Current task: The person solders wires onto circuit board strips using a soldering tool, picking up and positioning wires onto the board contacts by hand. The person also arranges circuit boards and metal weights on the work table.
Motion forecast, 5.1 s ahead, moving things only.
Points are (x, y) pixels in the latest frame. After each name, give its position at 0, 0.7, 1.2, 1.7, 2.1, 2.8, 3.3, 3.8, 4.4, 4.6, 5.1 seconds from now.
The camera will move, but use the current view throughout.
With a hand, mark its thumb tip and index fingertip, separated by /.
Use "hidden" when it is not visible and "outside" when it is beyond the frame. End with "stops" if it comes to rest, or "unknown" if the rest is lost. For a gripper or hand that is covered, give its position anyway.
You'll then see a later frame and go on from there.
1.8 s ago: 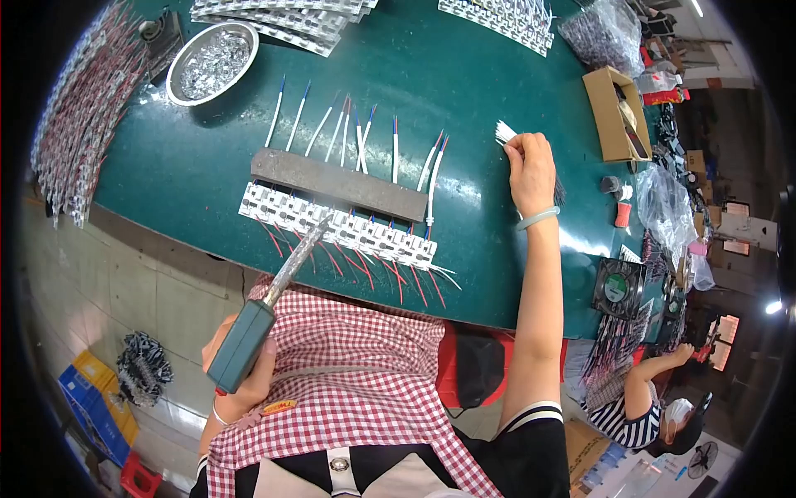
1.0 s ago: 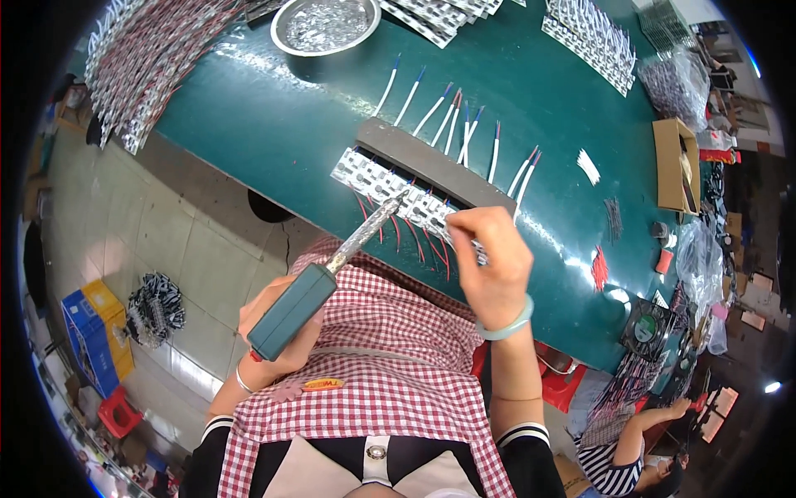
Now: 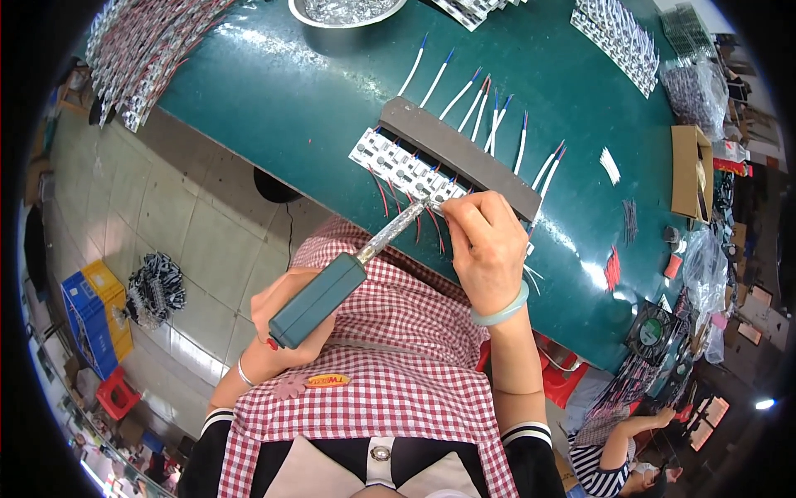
green soldering gun: (343, 271) (334, 269) (349, 266) (330, 271) (345, 268) (314, 263) (228, 61) (306, 242) (327, 255) stops
few short white wires: (439, 208) (438, 208) (439, 208) (439, 206) (439, 209) (440, 206) (439, 207) (423, 197) stops
left hand: (323, 307)/(324, 284) (323, 298)/(319, 286) (325, 297)/(323, 284) (318, 300)/(314, 287) (325, 297)/(322, 280) (303, 300)/(301, 277) (243, 113)/(227, 83) (305, 286)/(294, 259) (307, 292)/(303, 276) stops
right hand: (454, 216)/(451, 208) (451, 213)/(451, 208) (453, 214)/(451, 209) (453, 213)/(451, 208) (454, 214)/(452, 209) (456, 215)/(454, 209) (451, 215)/(452, 210) (436, 204)/(435, 198) (433, 203)/(432, 195) unknown

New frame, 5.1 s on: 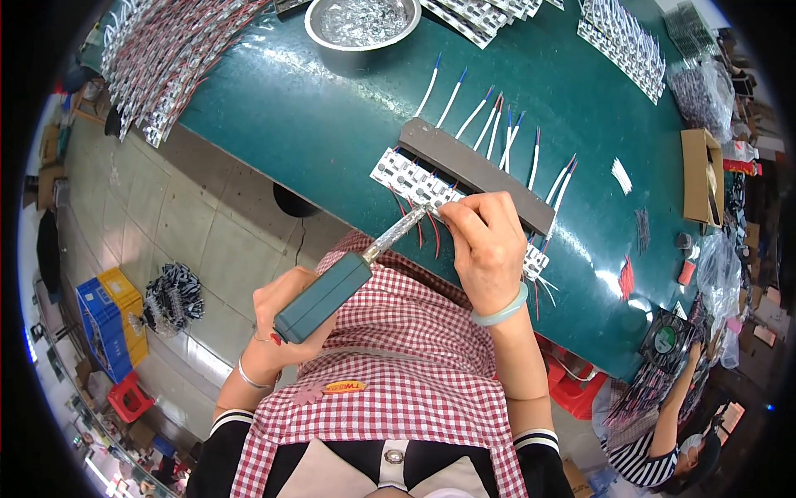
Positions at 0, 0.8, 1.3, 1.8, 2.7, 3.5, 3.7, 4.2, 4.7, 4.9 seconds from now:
green soldering gun: (350, 270) (293, 250) (287, 231) (276, 233) (299, 260) (322, 267) (322, 266) (326, 265) (335, 265) (338, 265)
few short white wires: hidden hidden (609, 172) (610, 170) (432, 202) (421, 205) stops
left hand: (326, 307)/(324, 290) (305, 280)/(302, 252) (302, 267)/(291, 231) (295, 269)/(287, 235) (311, 289)/(302, 271) (318, 298)/(315, 284) (319, 300)/(315, 283) (321, 298)/(316, 280) (319, 299)/(315, 285) (317, 301)/(313, 288)
right hand: (450, 218)/(449, 210) (476, 234)/(473, 218) (607, 180)/(611, 179) (608, 177)/(614, 178) (444, 213)/(445, 203) (443, 222)/(433, 204) stops

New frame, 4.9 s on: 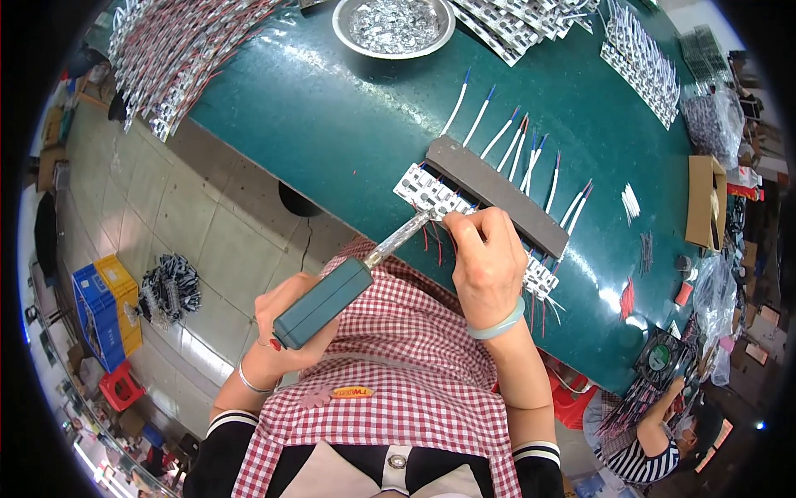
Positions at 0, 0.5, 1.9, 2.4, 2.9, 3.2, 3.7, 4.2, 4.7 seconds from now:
green soldering gun: (351, 275) (337, 280) (328, 272) (312, 263) (280, 248) (275, 259) (264, 240) (267, 226) (207, 279)
dark metal weight bar: (499, 194) (499, 194) (499, 194) (499, 194) (499, 194) (491, 183) (573, 105) (578, 116) (578, 116)
white circuit board strip with wires: (473, 225) (473, 225) (473, 225) (473, 225) (473, 225) (473, 225) (473, 225) (466, 223) (384, 258)
few short white wires: (442, 222) (444, 224) (424, 209) hidden hidden hidden hidden hidden hidden
left hand: (327, 311)/(325, 298) (324, 315)/(325, 294) (319, 304)/(314, 294) (315, 300)/(309, 281) (297, 283)/(286, 256) (291, 293)/(276, 266) (279, 279)/(259, 254) (288, 267)/(275, 258) (234, 301)/(220, 292)
right hand: (459, 234)/(451, 218) (464, 238)/(455, 222) (441, 220)/(434, 206) (449, 233)/(446, 221) (582, 209)/(604, 186) (485, 201)/(494, 161) (564, 121)/(573, 92) (460, 264)/(471, 208) (502, 281)/(467, 258)

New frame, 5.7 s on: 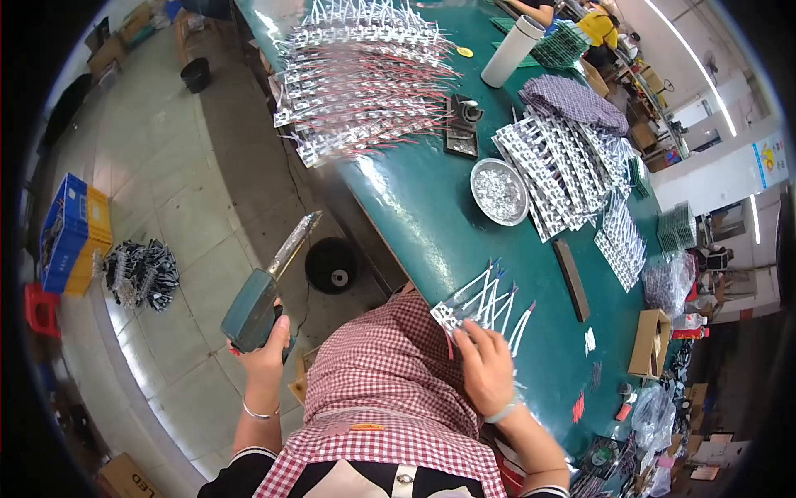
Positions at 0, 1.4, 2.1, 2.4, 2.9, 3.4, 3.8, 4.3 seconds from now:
green soldering gun: (261, 288) (277, 229) (353, 230) (349, 244) (346, 268) (357, 282) (379, 290) (410, 301)
dark metal weight bar: (571, 280) (571, 280) (571, 280) (571, 280) (575, 284) (591, 289) (529, 328) (530, 327)
white circuit board strip with wires: (614, 264) (614, 264) (624, 274) (551, 351) (506, 339) stops
left hand: (281, 316)/(269, 296) (298, 262)/(286, 234) (361, 270)/(362, 245) (355, 284)/(351, 247) (356, 313)/(353, 277) (369, 325)/(362, 286) (385, 333)/(385, 291) (410, 350)/(414, 307)
right hand: (470, 353)/(460, 327) (610, 273)/(618, 257) (613, 269)/(626, 261) (532, 349)/(555, 330) (568, 306)/(584, 294) (584, 299)/(596, 283) (521, 344)/(543, 325) (526, 386)/(534, 378)

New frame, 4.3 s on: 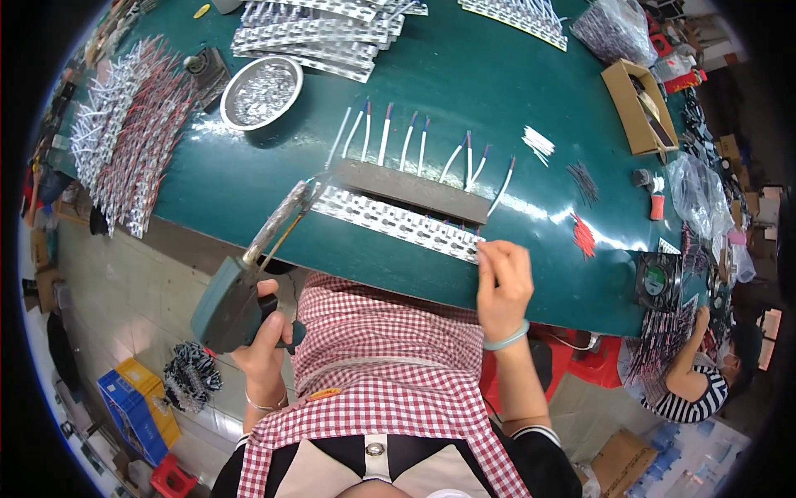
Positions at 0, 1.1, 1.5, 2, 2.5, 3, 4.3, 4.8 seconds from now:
green soldering gun: (238, 276) (344, 276) (350, 278) (350, 280) (370, 293) (389, 313) stops
small bunch of red wires: hidden (575, 234) (577, 237) (580, 238) (535, 236) (473, 268) (472, 269) (460, 265)
left hand: (276, 316)/(247, 277) (358, 322)/(350, 281) (363, 323)/(353, 285) (363, 328)/(354, 288) (379, 339)/(375, 311) (381, 346)/(381, 327) (373, 347)/(379, 330) (375, 340)/(373, 322)
right hand: (479, 255)/(481, 241) (574, 243)/(580, 234) (576, 243)/(581, 240) (580, 249)/(582, 241) (529, 261)/(532, 254) (482, 283)/(482, 267) (481, 281)/(482, 266) (466, 280)/(468, 261)

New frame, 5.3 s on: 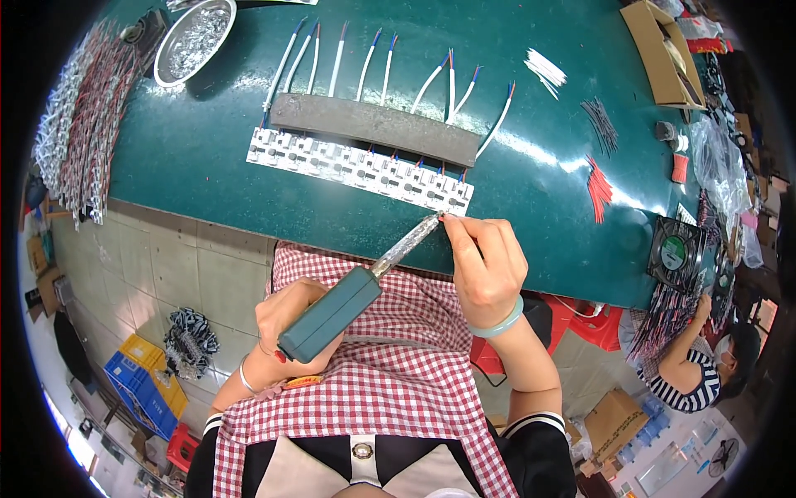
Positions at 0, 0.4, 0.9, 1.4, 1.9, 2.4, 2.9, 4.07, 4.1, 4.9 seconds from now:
green soldering gun: (357, 286) (330, 290) (337, 283) (342, 282) (316, 288) (324, 281) (310, 286) (303, 285) (299, 286) (293, 278)
small bunch of red wires: (444, 219) (444, 222) (425, 211) (427, 212) (415, 215) (408, 205) (409, 205) (391, 197) (392, 197) (372, 193)
left hand: (339, 313)/(336, 297) (328, 313)/(323, 293) (328, 312)/(323, 293) (326, 312)/(320, 297) (307, 320)/(309, 301) (314, 310)/(308, 291) (310, 310)/(303, 295) (301, 308)/(293, 295) (299, 307)/(291, 295) (289, 306)/(282, 290)
right hand: (453, 241)/(453, 216) (453, 238)/(457, 218) (437, 228)/(432, 211) (440, 228)/(432, 210) (430, 229)/(426, 211) (422, 225)/(414, 207) (423, 224)/(415, 206) (402, 211)/(396, 200) (402, 211)/(396, 200) (384, 203)/(375, 193)

